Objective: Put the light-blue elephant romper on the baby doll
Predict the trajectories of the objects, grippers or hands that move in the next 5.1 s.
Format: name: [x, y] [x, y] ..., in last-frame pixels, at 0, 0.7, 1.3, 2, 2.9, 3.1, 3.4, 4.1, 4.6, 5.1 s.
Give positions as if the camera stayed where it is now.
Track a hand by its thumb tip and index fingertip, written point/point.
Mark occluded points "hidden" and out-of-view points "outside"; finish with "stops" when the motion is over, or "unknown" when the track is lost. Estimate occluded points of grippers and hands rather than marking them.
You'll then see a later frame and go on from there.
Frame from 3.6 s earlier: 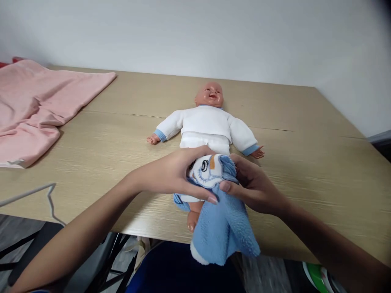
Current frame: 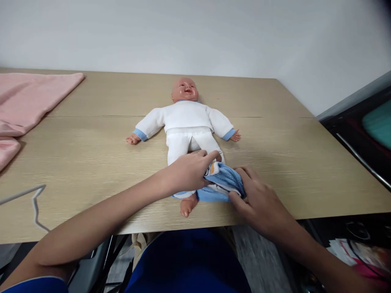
light-blue elephant romper: [215, 183] [213, 183] [216, 180] [216, 181] [213, 170] [210, 165] [210, 167] [204, 174] [193, 152] [193, 149]
left hand: [208, 179]/[219, 162] [214, 177]/[231, 159] [211, 184]/[237, 148] [213, 178]/[235, 150] [211, 173]/[214, 170] [211, 171]/[217, 166] [223, 175]/[229, 159] [181, 178]/[183, 167] [174, 135]/[171, 136] [175, 125]/[172, 129]
right hand: [231, 188]/[227, 181] [221, 195]/[224, 178] [226, 187]/[235, 179] [226, 182]/[226, 170] [225, 181]/[223, 166] unknown

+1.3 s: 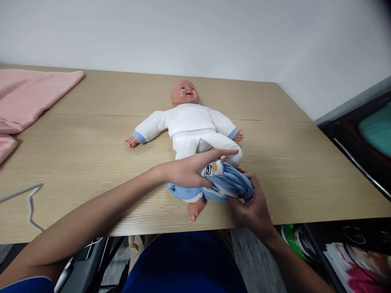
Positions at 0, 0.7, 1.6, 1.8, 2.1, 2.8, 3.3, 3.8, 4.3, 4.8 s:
light-blue elephant romper: [215, 182] [215, 183] [212, 173] [209, 167] [210, 169] [203, 176] [193, 154] [192, 151] [195, 148] [196, 150]
left hand: [210, 186]/[237, 151] [212, 180]/[234, 153] [211, 175]/[213, 172] [211, 174]/[217, 168] [223, 178]/[228, 162] [180, 179]/[182, 169] [174, 137]/[171, 137] [175, 126]/[172, 130] [182, 126]/[180, 131] [184, 133]/[176, 130]
right hand: [225, 190]/[234, 182] [225, 184]/[225, 172] [224, 184]/[223, 168] unknown

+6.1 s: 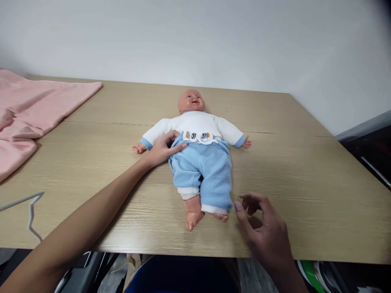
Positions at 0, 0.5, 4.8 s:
right hand: [235, 205]/[241, 202] [228, 206]/[240, 191] [233, 152]/[240, 160]

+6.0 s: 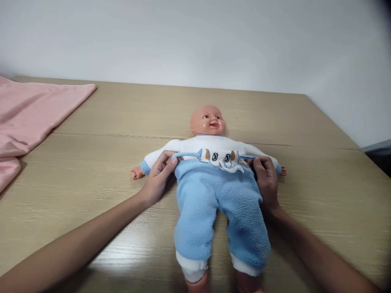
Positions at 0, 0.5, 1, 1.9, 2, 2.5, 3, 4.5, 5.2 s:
light-blue elephant romper: [220, 195] [217, 195] [207, 188] [206, 196] [207, 195] [214, 196] [223, 198] [222, 199] [220, 192]
baby doll in white top: [215, 168] [215, 168] [214, 169] [211, 171] [207, 170] [212, 173] [215, 176] [215, 177] [217, 171]
left hand: [179, 158]/[179, 163] [178, 164]/[173, 166] [179, 165]/[177, 167] [169, 156]/[168, 160] [169, 152]/[169, 155] [176, 145]/[172, 149] [193, 146]/[191, 147] [235, 156]/[227, 142] [262, 166]/[267, 173]
right hand: [254, 158]/[251, 165] [197, 143]/[194, 141] [167, 157]/[160, 159] [181, 159]/[173, 164] [177, 160]/[172, 164] [186, 142]/[191, 146] [189, 142]/[196, 142] [257, 161]/[256, 158] [277, 162]/[288, 148]

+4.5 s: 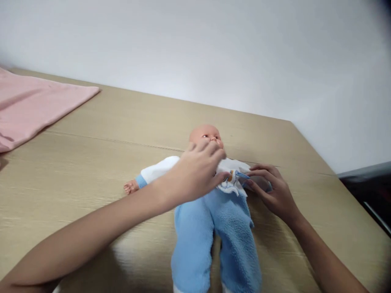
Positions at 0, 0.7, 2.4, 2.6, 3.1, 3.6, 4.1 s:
left hand: [230, 174]/[223, 160] [253, 186]/[257, 193] [234, 166]/[241, 161] [229, 165]/[238, 159] [221, 161]/[226, 162] [255, 208]/[245, 193] [253, 199]/[248, 196]
right hand: [248, 180]/[247, 176] [266, 182]/[276, 170] unknown

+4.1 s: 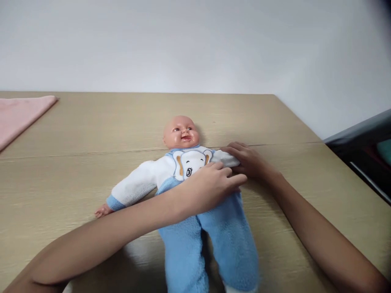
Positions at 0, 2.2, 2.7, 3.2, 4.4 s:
light-blue elephant romper: [202, 218] [175, 217] [170, 212] [179, 220] [146, 206]
baby doll in white top: [192, 192] [177, 175] [169, 171] [176, 173] [155, 164]
left hand: [238, 187]/[234, 185] [168, 102]/[175, 110] [136, 116]/[151, 121] [145, 121]/[157, 122] [127, 114]/[134, 127]
right hand: [227, 162]/[219, 153] [202, 224]/[203, 193] [197, 191]/[214, 191] [193, 186]/[190, 175] [179, 207]/[186, 200]

